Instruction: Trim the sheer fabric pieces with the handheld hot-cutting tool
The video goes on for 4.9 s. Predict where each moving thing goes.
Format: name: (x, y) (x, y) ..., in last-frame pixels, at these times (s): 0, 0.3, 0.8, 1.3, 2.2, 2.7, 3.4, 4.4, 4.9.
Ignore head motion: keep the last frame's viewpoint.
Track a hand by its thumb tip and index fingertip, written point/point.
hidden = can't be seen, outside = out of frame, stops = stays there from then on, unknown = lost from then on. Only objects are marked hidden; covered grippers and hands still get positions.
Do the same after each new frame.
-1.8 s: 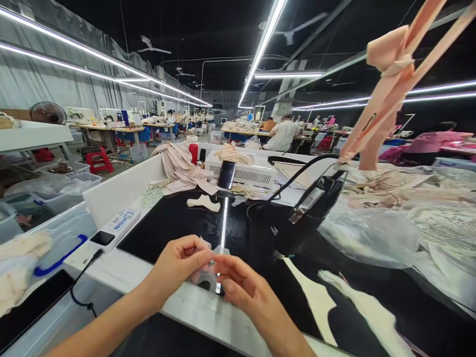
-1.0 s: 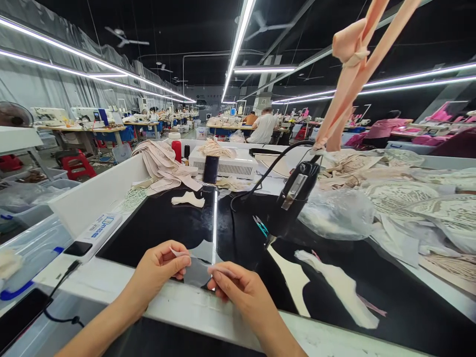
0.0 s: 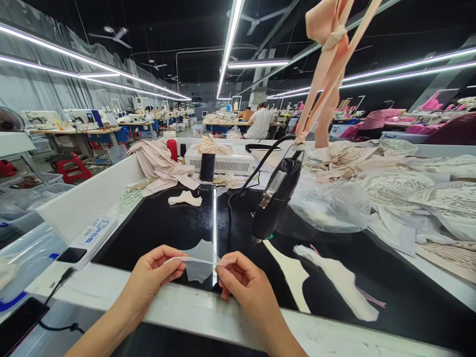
sheer fabric piece: (198, 261) (201, 270) (201, 284) (218, 271) (206, 276) (202, 267) (202, 268) (207, 255) (206, 256)
left hand: (186, 256)/(185, 257) (187, 261)/(184, 263) (203, 278)/(208, 281) (214, 279)/(212, 259) (208, 270)/(208, 276) (200, 276)/(209, 265) (200, 275)/(203, 277) (200, 248)/(198, 256) (198, 251)/(195, 261)
right hand: (214, 264)/(219, 273) (217, 270)/(220, 277) (202, 294)/(202, 266) (217, 260)/(213, 266) (214, 276)/(210, 276) (219, 270)/(210, 270) (216, 272)/(207, 272) (217, 253)/(211, 255) (219, 254)/(211, 256)

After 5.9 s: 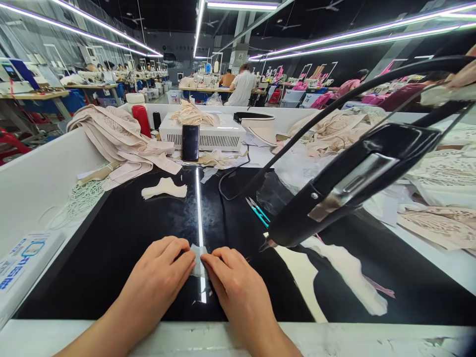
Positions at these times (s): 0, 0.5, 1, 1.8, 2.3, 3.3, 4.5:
black handheld hot-cutting tool: (350, 183) (350, 183) (350, 183) (315, 182) (259, 192) (266, 191) (250, 193)
sheer fabric piece: (198, 261) (200, 260) (201, 260) (211, 271) stops
left hand: (191, 260)/(194, 260) (200, 272)/(203, 263) (202, 273)/(203, 263) (205, 282)/(206, 270) (209, 284)/(207, 269) stops
right hand: (211, 260)/(202, 260) (210, 260)/(202, 260) (211, 260)/(202, 259) (276, 201)/(284, 191) (217, 210)/(242, 192) (223, 206)/(250, 188) (213, 205)/(237, 191)

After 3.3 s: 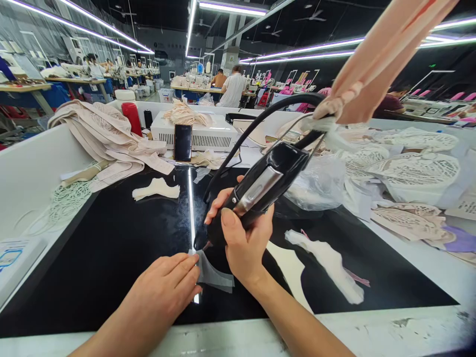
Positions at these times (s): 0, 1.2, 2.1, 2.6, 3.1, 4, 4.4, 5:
black handheld hot-cutting tool: (259, 191) (244, 194) (237, 189) (321, 217) (316, 229) (317, 226) (322, 217) (308, 215)
left hand: (203, 285)/(202, 270) (204, 286)/(202, 268) (204, 285)/(202, 267) (198, 286)/(202, 269) (221, 302)/(220, 285) (222, 297)/(225, 278) stops
right hand: (217, 207)/(243, 189) (208, 206)/(230, 191) (207, 200)/(221, 194) (273, 230)/(286, 214) (267, 244)/(291, 226) (271, 240)/(289, 221) (276, 229)/(292, 218) (268, 226)/(282, 217)

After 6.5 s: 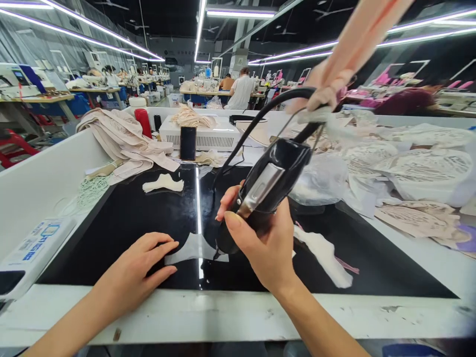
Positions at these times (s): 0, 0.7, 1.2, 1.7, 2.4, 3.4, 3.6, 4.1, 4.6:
black handheld hot-cutting tool: (264, 191) (218, 189) (230, 190) (205, 189) (199, 191) (219, 187) (232, 189) (240, 189) (227, 185)
sheer fabric piece: (196, 249) (181, 249) (181, 249) (181, 249) (181, 249) (181, 249) (181, 249) (193, 247) (196, 249)
left hand: (174, 264)/(180, 246) (163, 269)/(176, 259) (162, 274)/(171, 257) (161, 276)/(171, 262) (156, 271)/(167, 262) (161, 270)/(173, 258) (163, 268)/(173, 264) (178, 251)/(195, 237) (176, 272)/(198, 237)
right hand: (219, 210)/(244, 198) (182, 208)/(203, 190) (194, 206)/(214, 192) (169, 208)/(193, 186) (165, 208)/(185, 191) (185, 201)/(203, 183) (201, 199)/(217, 188) (206, 198)/(224, 186) (195, 195)/(214, 185)

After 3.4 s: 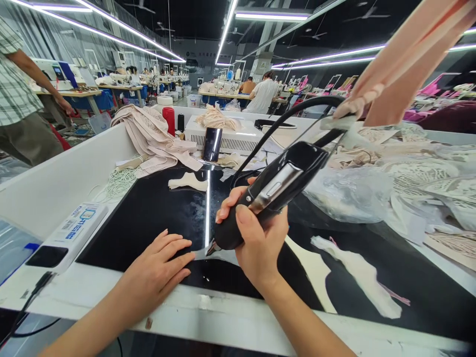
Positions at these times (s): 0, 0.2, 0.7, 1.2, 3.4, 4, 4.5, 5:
black handheld hot-cutting tool: (271, 192) (285, 197) (291, 197) (273, 191) (294, 180) (277, 194) (274, 197) (271, 198)
sheer fabric piece: (219, 254) (219, 254) (223, 250) (220, 252) (211, 242) (206, 246) stops
left hand: (185, 268)/(197, 257) (188, 267)/(197, 264) (203, 252)/(221, 240) (199, 272)/(223, 240) (199, 237)/(197, 240) (203, 266)/(216, 240) (200, 273)/(220, 243) (201, 273)/(219, 242)
right hand: (230, 203)/(250, 187) (247, 203)/(264, 194) (251, 202)/(270, 192) (236, 198)/(256, 190) (238, 200)/(260, 185) (237, 197)/(268, 185) (235, 200)/(265, 188) (236, 200)/(262, 189)

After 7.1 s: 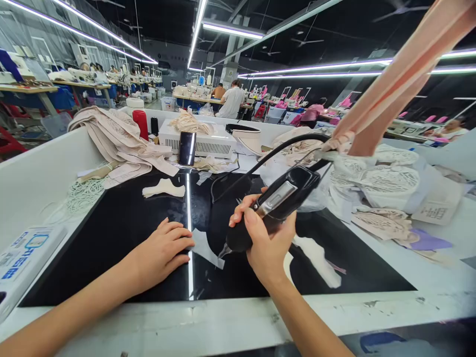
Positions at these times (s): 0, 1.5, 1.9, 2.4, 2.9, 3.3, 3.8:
black handheld hot-cutting tool: (274, 205) (261, 203) (256, 210) (256, 210) (253, 217) (261, 216) (274, 205)
sheer fabric piece: (201, 244) (203, 251) (200, 251) (200, 251) (200, 251) (200, 251) (202, 254)
sheer fabric piece: (201, 244) hidden hidden hidden hidden hidden (202, 254)
left hand: (186, 257)/(195, 249) (191, 271)/(205, 266) (190, 277)/(204, 265) (189, 277)/(205, 265) (188, 278)/(204, 266) (189, 282)/(200, 269) (196, 280)/(214, 259)
right hand: (243, 206)/(262, 198) (230, 204)/(253, 197) (224, 211)/(248, 203) (225, 211)/(249, 203) (220, 219)/(243, 206) (226, 217)/(252, 205) (243, 205)/(266, 197)

